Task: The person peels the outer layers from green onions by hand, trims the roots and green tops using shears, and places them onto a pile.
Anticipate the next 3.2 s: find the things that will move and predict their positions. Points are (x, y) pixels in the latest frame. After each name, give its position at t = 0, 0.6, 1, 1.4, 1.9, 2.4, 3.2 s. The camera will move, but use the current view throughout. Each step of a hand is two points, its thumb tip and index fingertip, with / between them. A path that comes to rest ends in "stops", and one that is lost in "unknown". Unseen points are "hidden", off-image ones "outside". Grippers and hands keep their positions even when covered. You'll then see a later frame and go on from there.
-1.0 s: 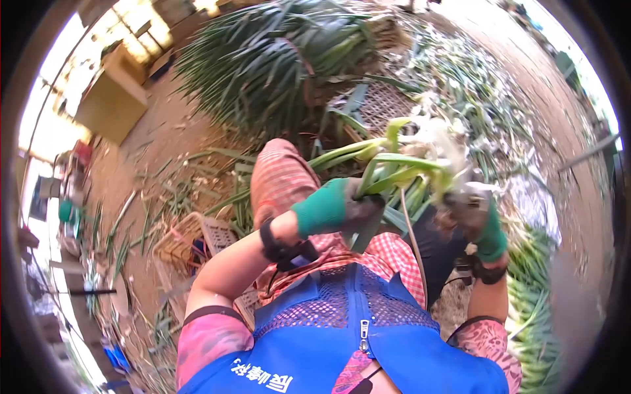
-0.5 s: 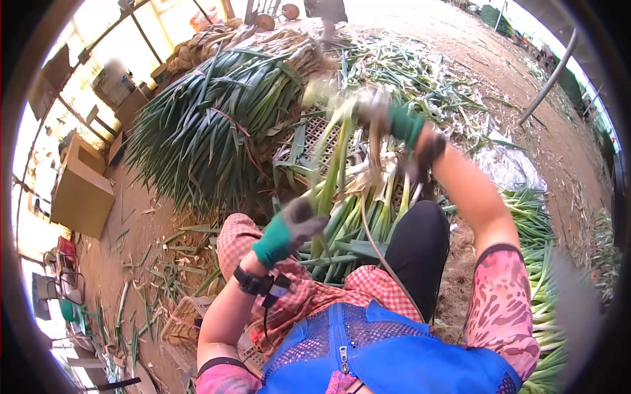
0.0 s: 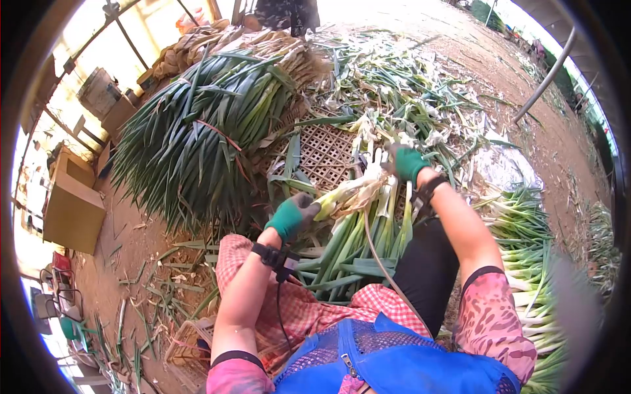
green onion with roots: (347, 194) (333, 185) (331, 152) (328, 156) (320, 150) (294, 143) (293, 151)
left hand: (318, 206)/(314, 204) (315, 201)/(307, 181) (315, 184)/(312, 181) (311, 194)/(306, 182) (303, 185)/(308, 181) (269, 177)/(274, 195) (267, 183)/(272, 193)
right hand: (382, 165)/(387, 148) (369, 178)/(362, 167) (371, 131)/(385, 101) (348, 125)/(343, 123) (361, 112)/(358, 112) (415, 99)/(411, 96) (443, 87)/(441, 80)

